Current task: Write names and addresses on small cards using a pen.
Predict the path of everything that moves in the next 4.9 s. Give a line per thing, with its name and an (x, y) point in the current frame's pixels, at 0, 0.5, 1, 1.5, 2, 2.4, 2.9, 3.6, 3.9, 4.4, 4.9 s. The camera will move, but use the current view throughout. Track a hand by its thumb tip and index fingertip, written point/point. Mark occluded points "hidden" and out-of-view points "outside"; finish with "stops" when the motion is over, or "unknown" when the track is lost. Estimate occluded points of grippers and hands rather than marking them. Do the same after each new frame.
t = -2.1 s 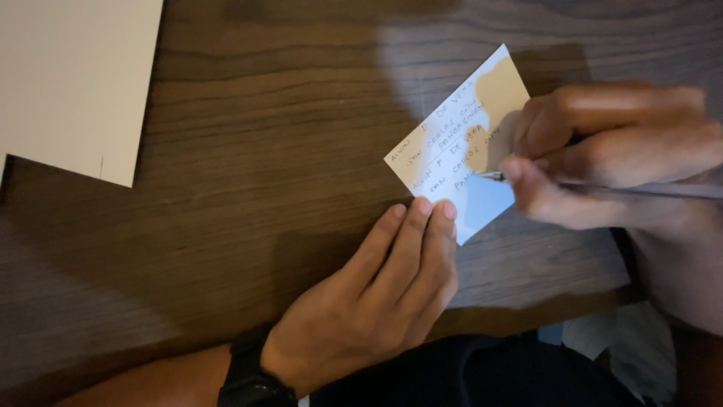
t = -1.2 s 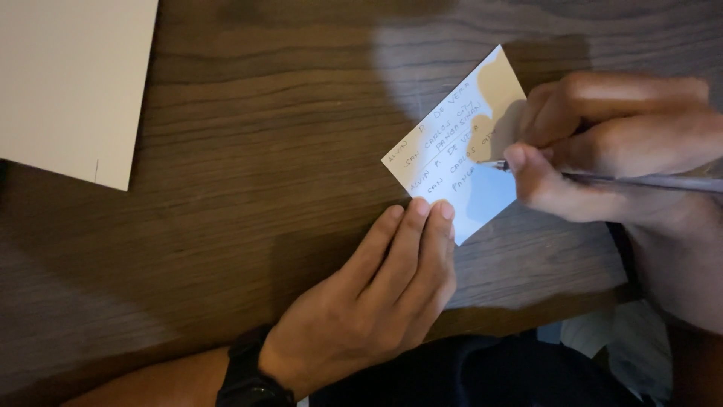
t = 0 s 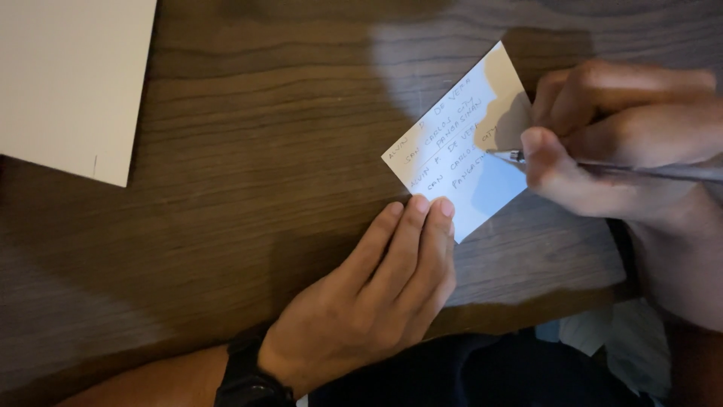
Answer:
clear ballpoint pen: (621, 168) (631, 166) (649, 89) (618, 212) (598, 229) (608, 229) (609, 230) (616, 227) (611, 224) (616, 223) (621, 220)
white card with sample address: (446, 114) (446, 114) (455, 120) (465, 117) stops
left hand: (456, 271)/(449, 210) (448, 260)/(451, 214) (453, 284)/(456, 228) stops
right hand: (516, 138)/(588, 173) (524, 128)/(598, 167) (596, 111)/(626, 71) (487, 211)/(541, 221) (475, 215)/(539, 231) (477, 222)/(532, 235) (478, 214)/(533, 233) (490, 204)/(555, 229) (491, 207)/(552, 226) (500, 199)/(560, 221) (502, 194)/(567, 222)

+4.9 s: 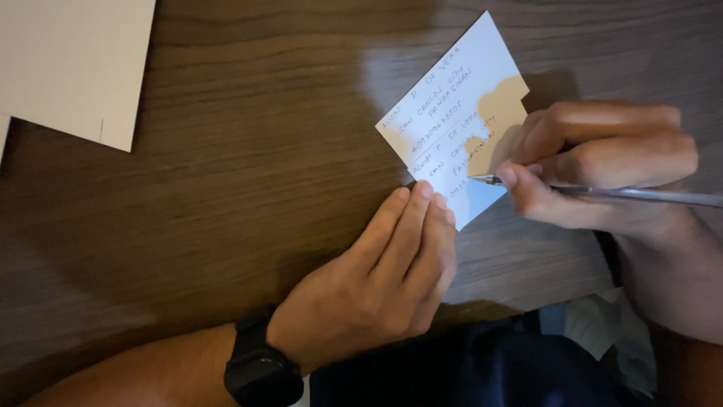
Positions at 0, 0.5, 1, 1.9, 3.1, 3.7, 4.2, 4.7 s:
clear ballpoint pen: (604, 191) (610, 189) (619, 188) (626, 186) (629, 184) (638, 179) (636, 178) (641, 171)
left hand: (447, 241)/(447, 204) (452, 249)/(449, 205) (451, 254)/(447, 207) (448, 255)/(450, 212) (456, 261)/(450, 214) (452, 257)/(451, 213) stops
right hand: (492, 171)/(555, 198) (499, 166)/(566, 193) (506, 162)/(571, 196) (511, 168)/(580, 194) (516, 166)/(584, 192) (521, 157)/(597, 186) (525, 153)/(581, 186) (541, 146)/(599, 174)

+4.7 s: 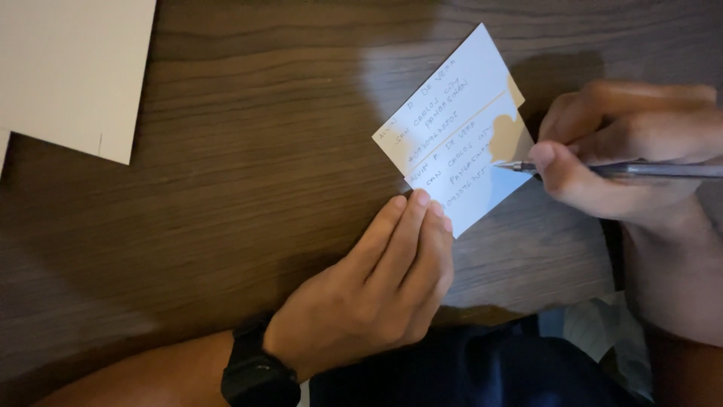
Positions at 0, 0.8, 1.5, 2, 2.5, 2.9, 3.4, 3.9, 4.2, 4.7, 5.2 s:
clear ballpoint pen: (624, 171) (628, 171) (645, 138) (588, 254) (538, 396) outside (717, 304) outside outside (502, 294) (531, 289)
white card with sample address: (445, 103) (445, 103) (445, 103) (424, 147) (396, 200) (416, 151) stops
small white address card: (473, 171) (473, 171) (473, 171) (461, 227) (493, 353) outside outside stops
small white card: hidden hidden hidden hidden outside outside outside (459, 369) (522, 292) (436, 204) (428, 199)
left hand: (447, 256)/(444, 214) (449, 251)/(444, 218) (448, 256)/(442, 216) (409, 296)/(430, 260) (391, 342)/(393, 296) (381, 342)/(386, 298) (385, 341)/(384, 290) (397, 348)/(410, 304) (395, 347)/(413, 300) (388, 330)/(398, 275) (387, 319)/(400, 265)
right hand: (530, 149)/(585, 174) (526, 145)/(593, 177) (572, 139)/(614, 125) (496, 238)/(499, 215) outside/(491, 380) outside outside outside outside/(552, 393) (467, 282)/(439, 266) (445, 262)/(461, 256)

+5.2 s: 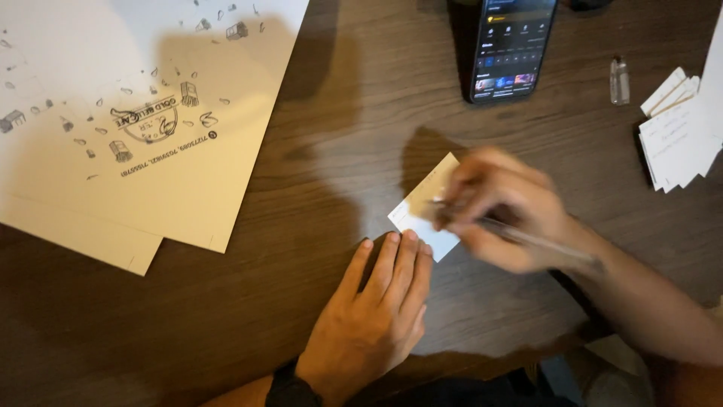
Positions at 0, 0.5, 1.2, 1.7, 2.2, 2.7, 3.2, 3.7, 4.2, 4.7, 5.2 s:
clear ballpoint pen: (514, 234) (486, 209) (485, 193) (475, 194) (473, 190) (477, 193) (479, 192) (480, 191) (484, 179) (485, 181) (500, 165)
left hand: (420, 302)/(424, 246) (422, 302)/(421, 240) (423, 274)/(419, 224) (417, 263)/(413, 217) stops
right hand: (454, 228)/(464, 221) (418, 216)/(446, 212) (410, 201)/(451, 206) (406, 200)/(444, 206) (407, 200)/(441, 206) (413, 196)/(443, 203) (415, 193)/(449, 203) (416, 186)/(452, 201) (425, 182)/(461, 189) (424, 179)/(463, 192) (433, 169)/(468, 178)

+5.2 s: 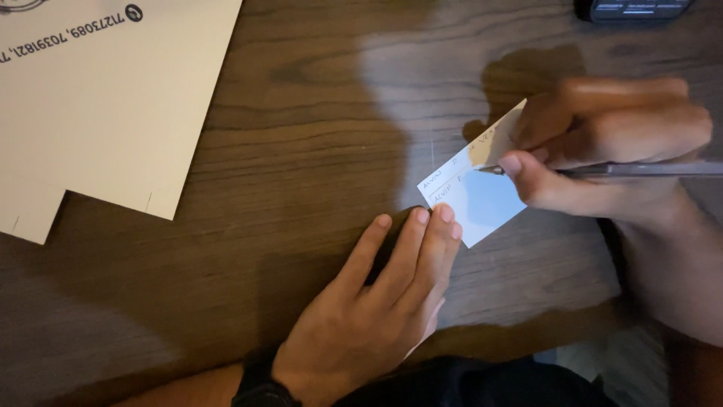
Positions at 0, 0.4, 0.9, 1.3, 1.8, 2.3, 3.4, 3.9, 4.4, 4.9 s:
clear ballpoint pen: (604, 171) (607, 173) (607, 174) (609, 170) (616, 168) (621, 166) (634, 161) (646, 150) (661, 149) (648, 185)
white card with sample address: (476, 149) (476, 149) (476, 149) (476, 149) (476, 149) (476, 149) (476, 149) (476, 149) (487, 162) (474, 197)
left hand: (447, 282)/(453, 219) (451, 289)/(457, 223) (454, 287)/(458, 223) (454, 285)/(459, 223) (454, 287)/(460, 224) (456, 290)/(461, 225) (458, 287)/(464, 225) (456, 291)/(464, 228) (456, 299)/(471, 241) (448, 330)/(479, 283)
right hand: (494, 156)/(542, 176) (486, 167)/(541, 182) (494, 159)/(543, 176) (495, 157)/(554, 177) (506, 152)/(557, 174) (513, 138)/(560, 165) (529, 134)/(598, 164) (548, 125)/(601, 153) (542, 131)/(589, 127) (526, 163)/(558, 168)

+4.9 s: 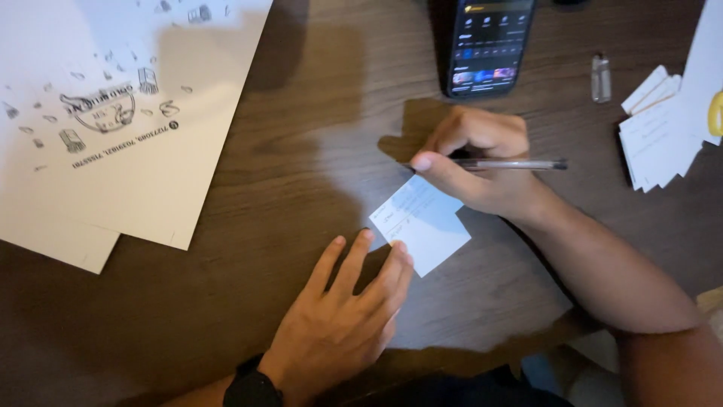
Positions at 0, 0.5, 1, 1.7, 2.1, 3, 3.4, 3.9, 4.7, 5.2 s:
clear ballpoint pen: (491, 165) (495, 169) (498, 178) (491, 182) (492, 179) (483, 216) (475, 217) (477, 214) (483, 215) (491, 206)
white card with sample address: (404, 201) (407, 203) (400, 196) (395, 198) (397, 196) (407, 179) stops
left hand: (395, 302)/(408, 257) (391, 308)/(409, 262) (394, 306)/(406, 256) (396, 308)/(406, 256) (393, 309)/(406, 257) (393, 298)/(398, 242) stops
right hand: (415, 162)/(440, 165) (418, 161)/(443, 169) (428, 163)/(448, 173) (418, 169)/(438, 174) (417, 176)/(437, 165) (413, 219)/(455, 227) (409, 219)/(449, 226) (409, 216)/(454, 223) (414, 212)/(459, 223) (423, 205)/(457, 212)

